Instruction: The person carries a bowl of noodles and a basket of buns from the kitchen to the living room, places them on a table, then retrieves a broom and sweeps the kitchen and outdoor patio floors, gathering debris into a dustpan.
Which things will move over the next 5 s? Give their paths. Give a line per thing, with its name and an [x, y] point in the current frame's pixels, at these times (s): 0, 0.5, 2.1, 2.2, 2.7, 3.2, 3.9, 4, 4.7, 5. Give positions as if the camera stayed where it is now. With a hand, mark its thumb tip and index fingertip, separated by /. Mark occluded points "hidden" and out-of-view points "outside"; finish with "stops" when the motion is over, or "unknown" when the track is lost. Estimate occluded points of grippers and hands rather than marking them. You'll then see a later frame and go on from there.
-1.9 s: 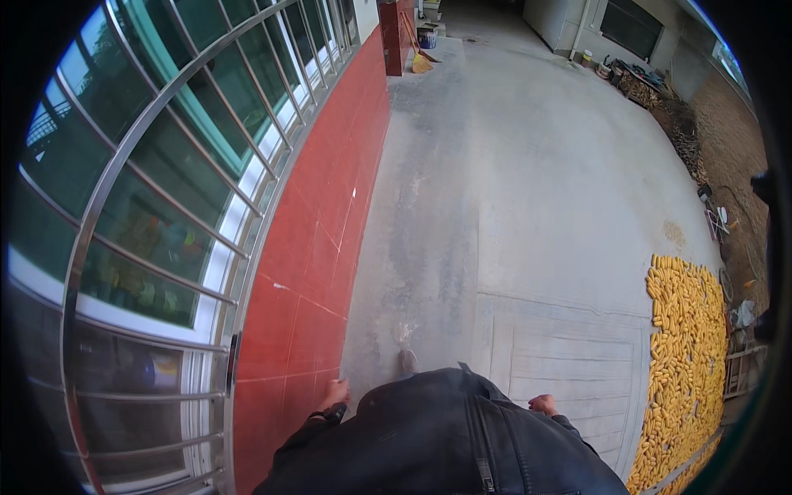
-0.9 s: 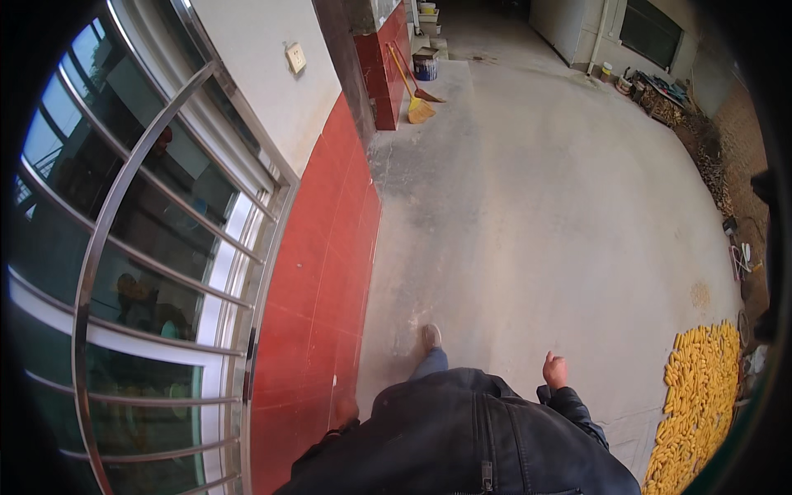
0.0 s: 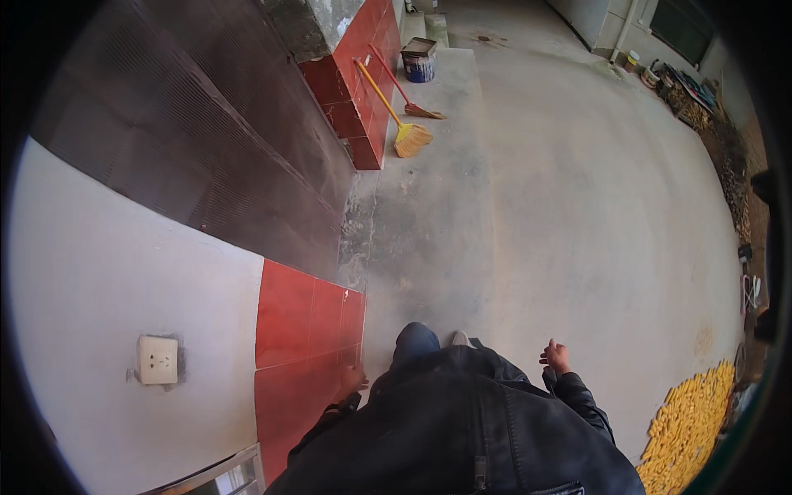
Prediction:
yellow-handled straw broom: [392, 114] [392, 114] [376, 149] [369, 151] [263, 189] [217, 202] [181, 242] [180, 248] [160, 338] [154, 360]
translucent mauve door curtain: [210, 148] [210, 148] [200, 181] [199, 181] [172, 327] [275, 268] stops
left hand: [361, 364]/[363, 374] [339, 245]/[347, 256] [257, 135]/[245, 134] [252, 137]/[240, 136] [164, 203]/[158, 221] [189, 248]/[188, 253] [218, 265]/[222, 263] [201, 283]/[204, 282] [168, 306]/[170, 304] [165, 336]/[167, 336]
right hand: [551, 338]/[544, 351] [470, 153]/[468, 166] [309, 112]/[314, 110] [301, 116]/[306, 113] [213, 150]/[222, 150] [176, 167]/[180, 170] [161, 200]/[164, 198] [158, 208]/[160, 204] [131, 297]/[132, 295] [125, 328]/[125, 325]

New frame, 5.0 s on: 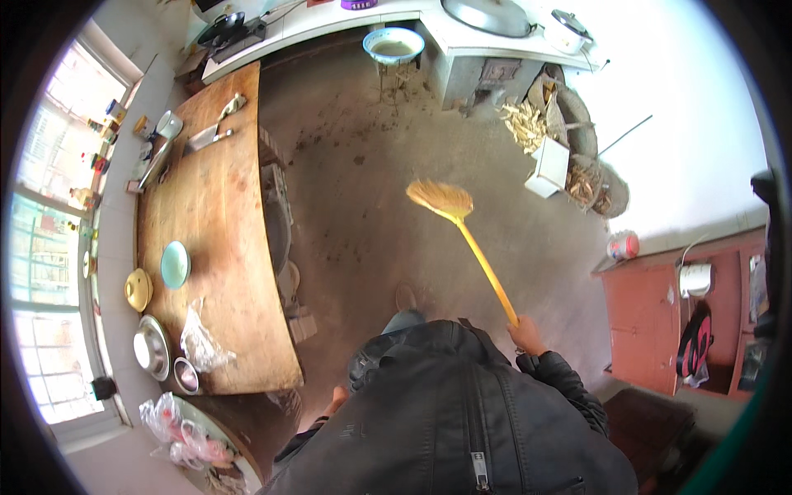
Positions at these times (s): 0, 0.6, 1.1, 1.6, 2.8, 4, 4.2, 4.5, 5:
yellow-handled straw broom: [475, 247] [475, 135] [444, 80] [423, 76] [398, 73] [415, 100] [406, 109] [402, 90] [383, 90]
left hand: [353, 391]/[350, 392] [375, 272]/[376, 282] [391, 213]/[394, 220] [448, 194]/[451, 201] [475, 170]/[480, 174] [483, 170]/[486, 176] [487, 176]/[490, 181] [492, 181]/[496, 184] [461, 177]/[464, 180]
right hand: [509, 326]/[517, 326] [507, 172]/[513, 180] [468, 98]/[469, 100] [442, 90]/[442, 91] [427, 71]/[423, 74] [450, 93]/[447, 96] [447, 89]/[441, 96] [445, 87]/[437, 88] [429, 69]/[419, 73]

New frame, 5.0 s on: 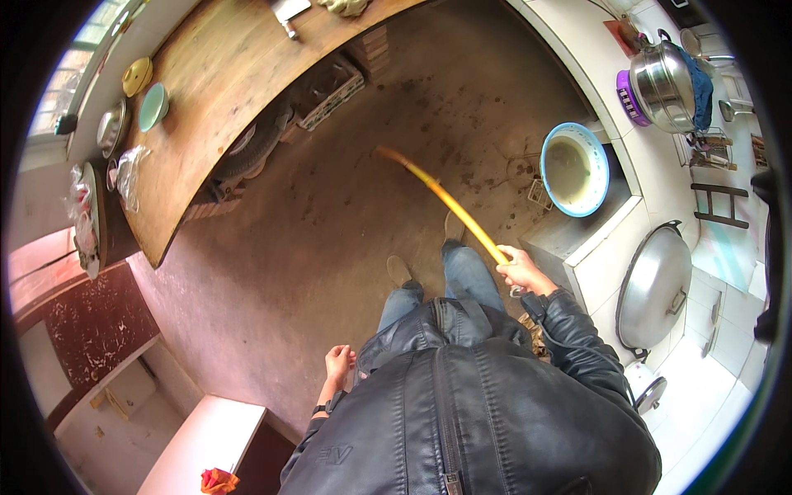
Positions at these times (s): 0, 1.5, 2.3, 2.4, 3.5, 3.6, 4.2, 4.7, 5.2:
yellow-handled straw broom: [450, 204] [471, 108] [552, 89] [548, 85] [553, 83] [537, 83] [520, 46] outside [498, 58]
small beige wiping rag: [344, 6] [344, 6] outside outside outside outside outside outside outside
left hand: [348, 346]/[350, 346] [353, 187]/[351, 188] outside outside outside outside outside outside outside
right hand: [499, 270]/[499, 248] [531, 155]/[525, 145] [568, 127]/[568, 127] [566, 123]/[564, 124] [549, 102]/[552, 101] [545, 107]/[546, 106] [522, 64]/[527, 63] [468, 24]/[462, 17] [551, 89]/[542, 81]

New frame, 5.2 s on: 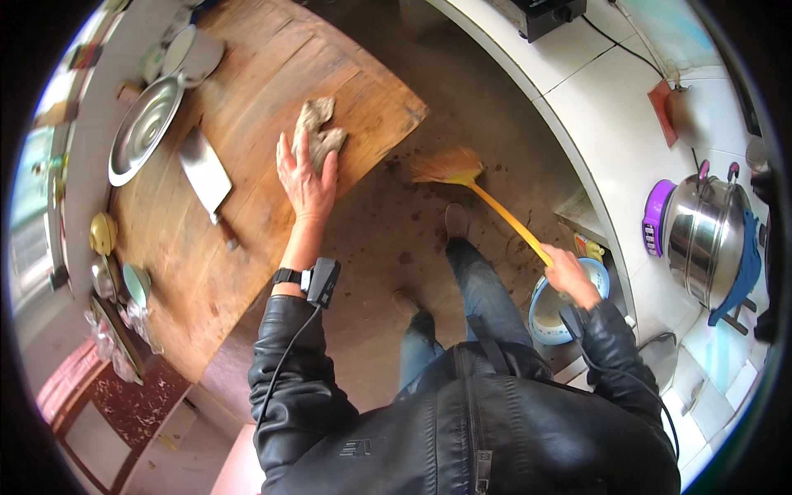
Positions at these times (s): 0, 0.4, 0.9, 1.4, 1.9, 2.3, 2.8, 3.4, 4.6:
yellow-handled straw broom: [493, 204] [452, 267] [439, 301] [372, 367] [333, 318] [278, 373] [259, 385] [283, 386] [325, 430]
left hand: [333, 153]/[305, 127] [330, 362]/[310, 349] [398, 454]/[402, 454] [418, 461]/[423, 462] [410, 462]/[416, 463] [378, 470]/[383, 474] [375, 469]/[381, 474] [367, 468]/[371, 472] [385, 481]/[389, 484]
right hand: [552, 268]/[544, 246] [477, 318]/[474, 303] [478, 354]/[478, 335] [436, 392]/[430, 373] [354, 339]/[357, 329] [306, 392]/[302, 379] [282, 402]/[280, 391] [306, 407]/[305, 398] [362, 453]/[359, 440]

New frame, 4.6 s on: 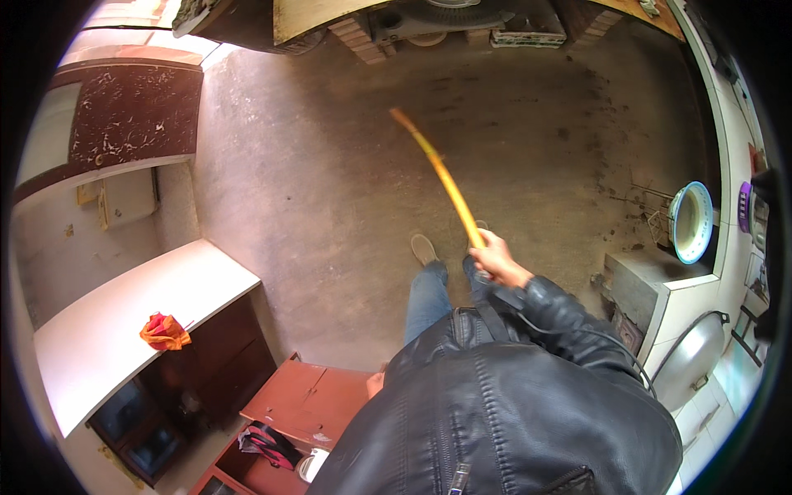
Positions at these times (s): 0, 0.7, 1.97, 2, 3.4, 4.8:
yellow-handled straw broom: [445, 179] [420, 237] [611, 287] [616, 283] [420, 313] [345, 272]
left hand: [389, 368]/[391, 377] [347, 361]/[349, 369] [359, 366]/[355, 372] [359, 367]/[355, 373] [295, 340]/[293, 346] [297, 386]/[298, 394]
right hand: [472, 252]/[475, 232] [432, 289]/[434, 274] [579, 324]/[587, 316] [586, 318]/[593, 311] [416, 373]/[426, 357] [338, 302]/[340, 302]

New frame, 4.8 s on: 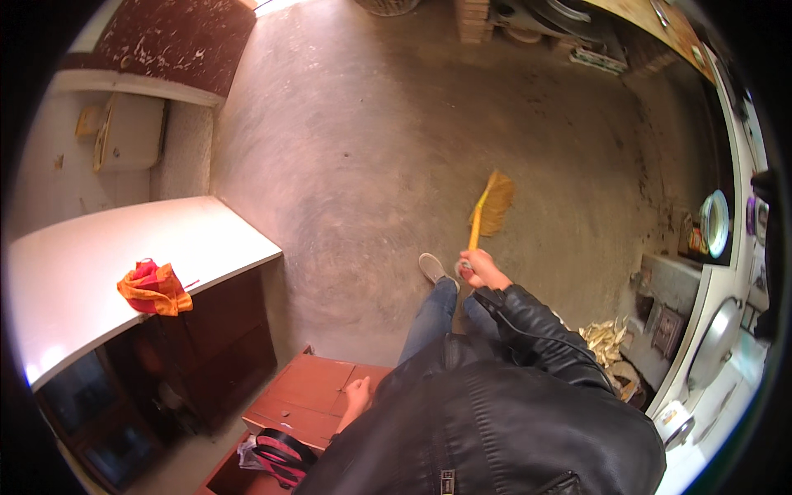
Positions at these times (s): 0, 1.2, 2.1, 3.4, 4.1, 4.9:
yellow-handled straw broom: [479, 217] [425, 106] [453, 301] [411, 353] [453, 381] [394, 336]
left hand: [370, 376]/[370, 387] [488, 367]/[495, 375] [575, 375]/[585, 373] [606, 337]/[613, 332] [611, 337]/[620, 331] [605, 346]/[610, 347]
right hand: [461, 254]/[463, 255] [455, 129]/[459, 129] [488, 264]/[486, 264] [455, 332]/[449, 325] [496, 361]/[492, 360] [425, 317]/[424, 317]

